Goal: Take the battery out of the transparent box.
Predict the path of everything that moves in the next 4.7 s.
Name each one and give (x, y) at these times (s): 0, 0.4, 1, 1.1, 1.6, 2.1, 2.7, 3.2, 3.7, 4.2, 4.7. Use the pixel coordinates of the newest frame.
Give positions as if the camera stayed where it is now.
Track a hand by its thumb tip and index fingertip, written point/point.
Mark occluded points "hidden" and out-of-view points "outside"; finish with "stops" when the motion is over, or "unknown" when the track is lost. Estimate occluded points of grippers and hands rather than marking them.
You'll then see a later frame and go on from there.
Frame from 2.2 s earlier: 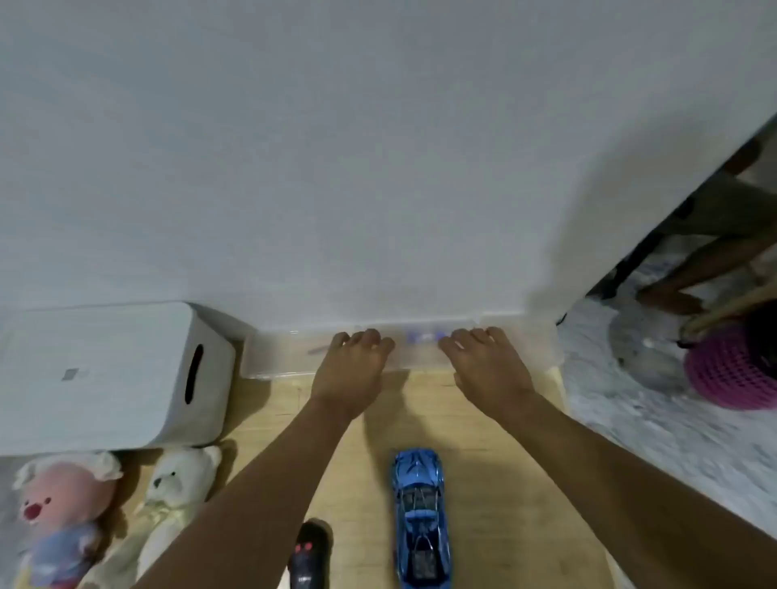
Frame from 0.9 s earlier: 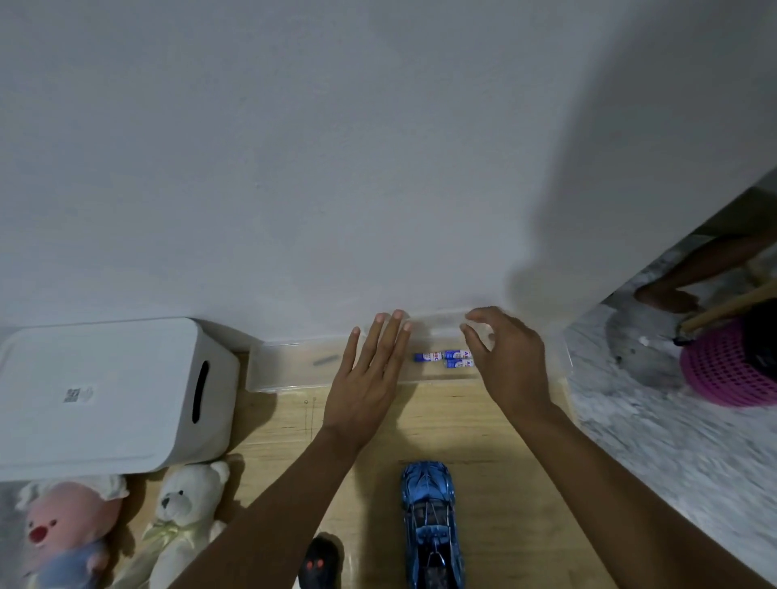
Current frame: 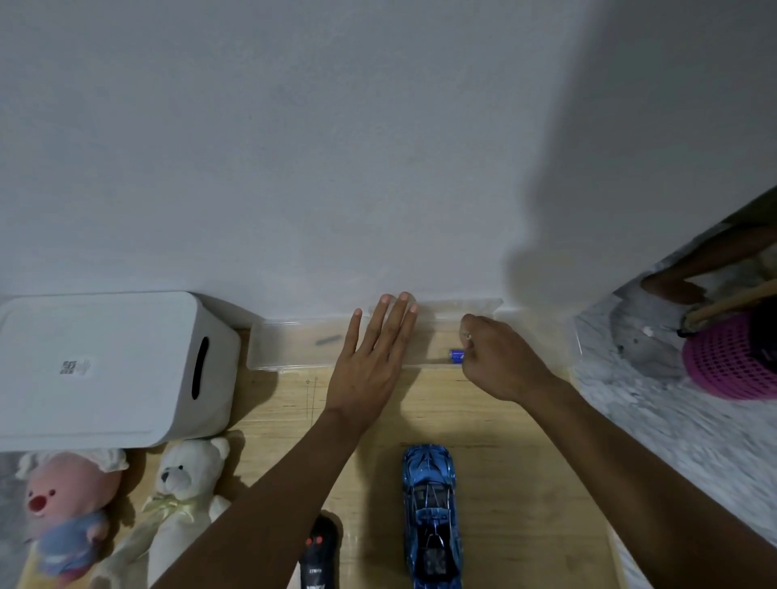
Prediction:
blue and white battery: (456, 356) (455, 360) (450, 342) (461, 346) (450, 348) (442, 350) (430, 401) (430, 377) stops
blue and white battery: hidden hidden hidden hidden hidden hidden hidden (448, 397) (448, 380) (461, 373) (456, 378)
right hand: (472, 354)/(469, 352) (463, 350)/(458, 339) (445, 341)/(449, 338) (456, 343)/(461, 342) (465, 346)/(462, 341) (446, 340)/(453, 333) (444, 393)/(438, 390) (446, 400)/(448, 387) (462, 400)/(460, 384) (449, 417)/(435, 389) (468, 369)/(475, 334)

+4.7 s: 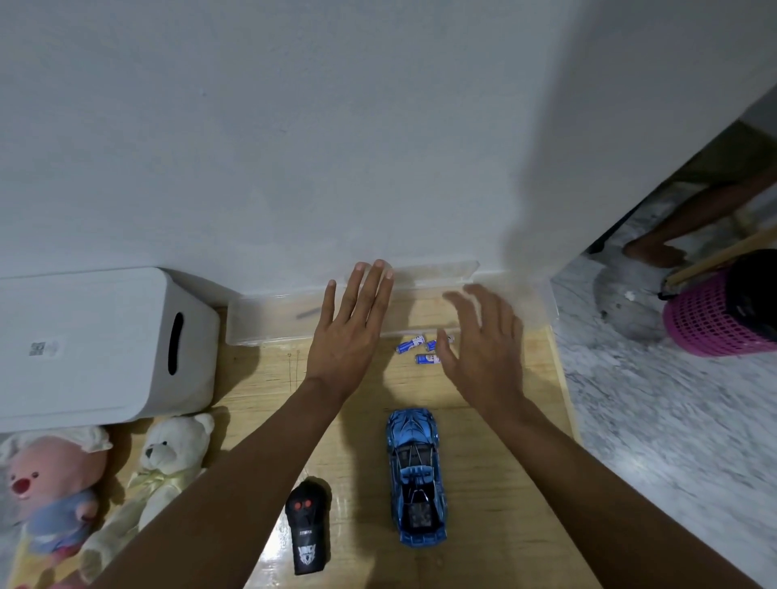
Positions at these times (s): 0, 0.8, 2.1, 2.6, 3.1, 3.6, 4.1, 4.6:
long transparent box lid: (418, 273) (413, 308) stops
long transparent box lid: (284, 317) (284, 317) (288, 312) (283, 296) (283, 284) stops
left hand: (348, 324)/(378, 270) (384, 368)/(377, 320) (245, 372)/(258, 345) (265, 339)/(264, 288) (272, 336)/(253, 279) (269, 334)/(252, 279) (273, 335)/(252, 278) (274, 340)/(254, 280)
right hand: (446, 332)/(452, 297) (455, 348)/(450, 323) (345, 350)/(330, 330) (314, 312)/(314, 294) (309, 318)/(303, 304) (314, 313)/(309, 317) (308, 308)/(308, 302) (311, 304)/(313, 276)

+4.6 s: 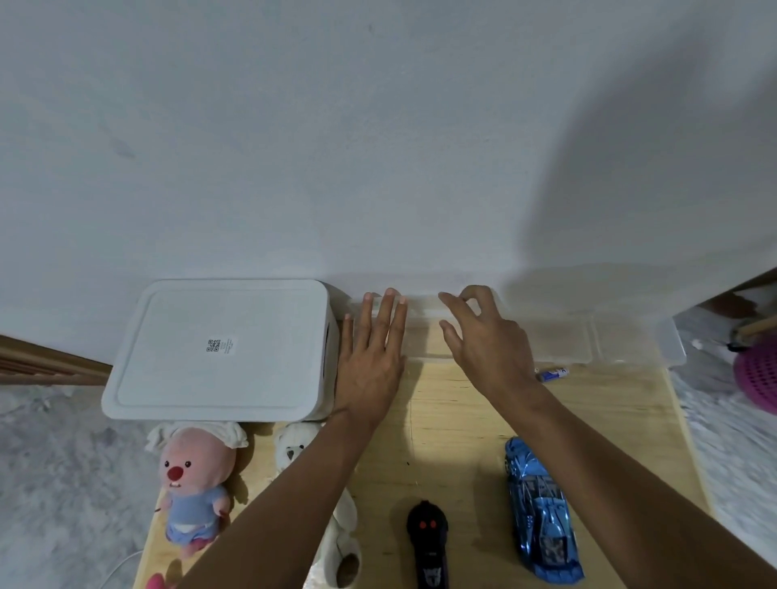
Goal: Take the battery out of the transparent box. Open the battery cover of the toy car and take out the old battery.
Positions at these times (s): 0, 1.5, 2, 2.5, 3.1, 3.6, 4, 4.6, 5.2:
blue toy car: (543, 510) (545, 507) (555, 527) (601, 551) (637, 540) (623, 521) (621, 526) (617, 531) (617, 531)
black battery cover: hidden hidden hidden hidden (651, 553) (636, 532) (634, 538) stops
small black screwdriver: hidden hidden (618, 527) (666, 555) (725, 529) (679, 486) (692, 476) (684, 481) (693, 489)
long transparent box lid: (415, 304) (420, 349) stops
left hand: (397, 357)/(393, 299) (554, 538)/(538, 470) (574, 553)/(559, 498) (591, 552)/(599, 509) (651, 581)/(639, 508) (638, 560)/(622, 498) (640, 567)/(620, 506) (634, 572)/(614, 514) (635, 573)/(610, 511)
right hand: (447, 326)/(450, 300) (580, 536)/(568, 478) (586, 543)/(580, 496) (638, 568)/(624, 515) (675, 568)/(699, 534) (730, 500)/(689, 501) (715, 505)/(723, 492) (699, 512)/(723, 508) (710, 524)/(732, 518)

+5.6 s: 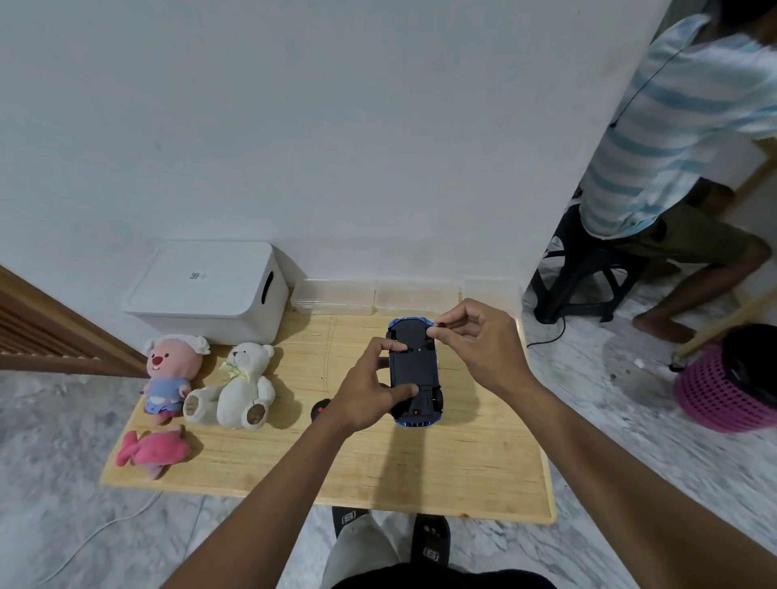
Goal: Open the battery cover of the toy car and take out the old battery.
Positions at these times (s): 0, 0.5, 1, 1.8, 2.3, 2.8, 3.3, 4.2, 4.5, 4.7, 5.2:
blue toy car: (414, 372) (412, 371) (409, 372) (414, 372) (416, 370) (392, 380) (386, 394) (395, 382) (398, 381) (400, 380) (406, 386)
black battery cover: (413, 369) (410, 369) (407, 369) (413, 368) (414, 366) (391, 374) (385, 387) (392, 374) (396, 373) (418, 367) (480, 413)
small black screwdriver: (438, 327) (425, 333) (426, 328) (429, 330) (428, 325) (447, 382) (436, 416) stops
left hand: (415, 387)/(403, 351) (414, 385)/(402, 350) (419, 391)/(398, 351) (425, 391)/(402, 351) (426, 389)/(404, 349) (404, 396)/(382, 361) (387, 417)/(377, 378) (396, 412)/(390, 354) (398, 413)/(396, 351) (400, 411)/(397, 349) (403, 417)/(400, 357)
right hand: (430, 332)/(442, 328) (427, 329)/(421, 326) (421, 326)/(423, 324) (429, 326)/(424, 319) (421, 325)/(420, 318) (446, 371)/(440, 359) (433, 392)/(431, 377) (401, 397)/(404, 363) (403, 393)/(405, 360) (424, 391)/(428, 358) (488, 435)/(490, 407)

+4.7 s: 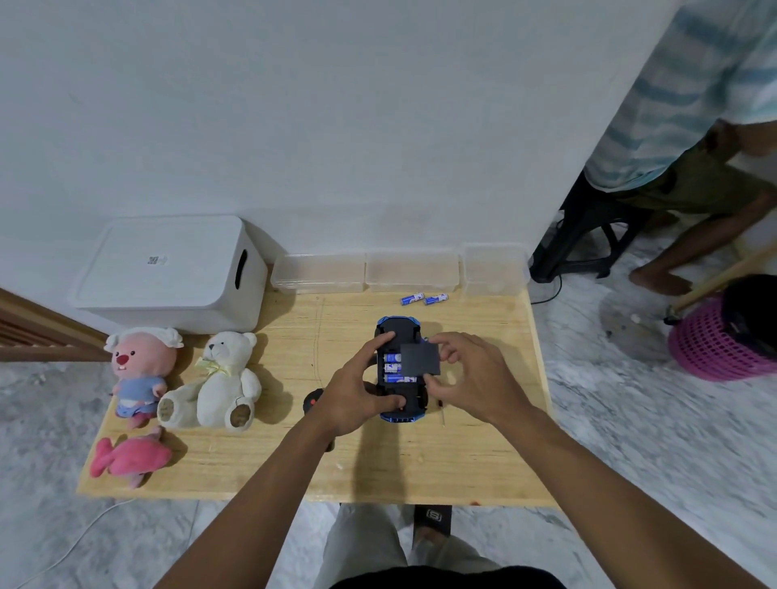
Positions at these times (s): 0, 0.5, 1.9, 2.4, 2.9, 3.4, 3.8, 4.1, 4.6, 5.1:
blue toy car: (399, 369) (404, 375) (397, 357) (402, 358) (402, 357) (408, 368) (406, 364) (400, 358) (391, 358) (388, 350)
black battery cover: (420, 358) (486, 397) (492, 395) stops
blue and white batteries: (393, 362) (405, 369) (399, 346) (410, 361) (418, 359) (451, 342) (448, 364) (444, 362) (438, 360) (432, 358)
blue and white battery: (401, 379) (406, 385) (402, 367) (413, 369) (412, 374) (411, 378) (411, 375) (409, 371) (399, 372) (396, 361)
left hand: (401, 403)/(393, 334) (404, 409)/(398, 342) (407, 395)/(387, 325) (417, 400)/(396, 329) (420, 398)/(398, 325) (414, 404)/(394, 333) (418, 405)/(395, 332) (421, 402)/(393, 329) (413, 403)/(380, 326) (410, 393)/(373, 319)
right hand: (427, 380)/(429, 343) (496, 418)/(496, 387) (410, 337)/(414, 335) (397, 362)/(422, 355) (402, 360)/(419, 353) (432, 333)/(429, 341) (430, 356)/(442, 378) (400, 368)/(420, 366) (398, 366)/(409, 366) (403, 355)/(411, 347)

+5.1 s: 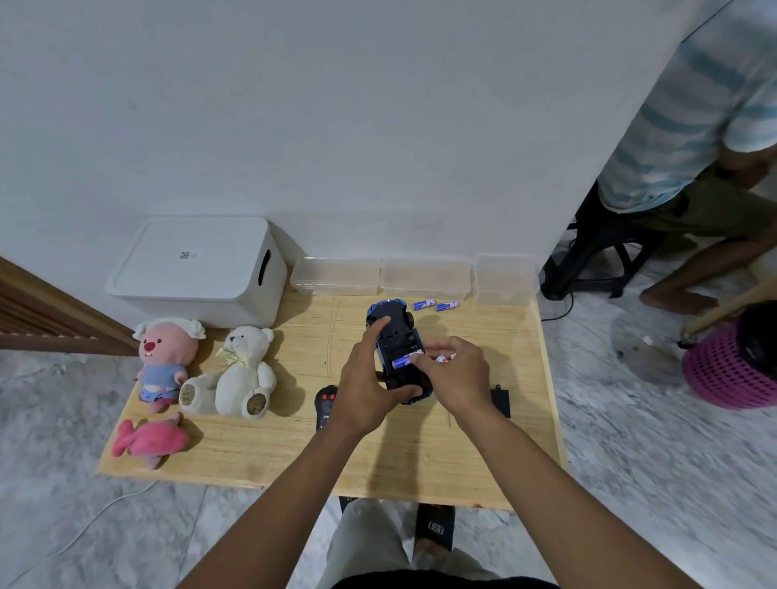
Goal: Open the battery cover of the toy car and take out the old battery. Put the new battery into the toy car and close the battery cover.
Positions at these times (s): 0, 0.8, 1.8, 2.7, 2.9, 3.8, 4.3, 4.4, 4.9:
blue toy car: (399, 350) (405, 380) (398, 379) stops
blue and white batteries: (442, 358) (453, 380) (552, 311) (540, 297) (542, 297) (547, 291) (556, 282) (543, 273) (508, 273)
small square transparent box lid: (507, 274) (507, 274) (507, 274) (510, 275) (511, 273) (514, 250) (515, 242) stops
left hand: (419, 391)/(388, 318) (404, 416)/(399, 344) (472, 301)/(474, 257) (498, 293)/(495, 260) (501, 290)/(496, 260) (511, 279)/(500, 235) (507, 280)/(490, 235) (509, 280)/(490, 235) (506, 287)/(489, 238)
right hand: (415, 354)/(423, 346) (434, 375)/(427, 353) (527, 308)/(544, 273) (512, 297)/(528, 260) (518, 295)/(530, 259) (517, 293)/(547, 248) (533, 281)/(538, 277) (525, 272)/(524, 267) (497, 269)/(487, 258)

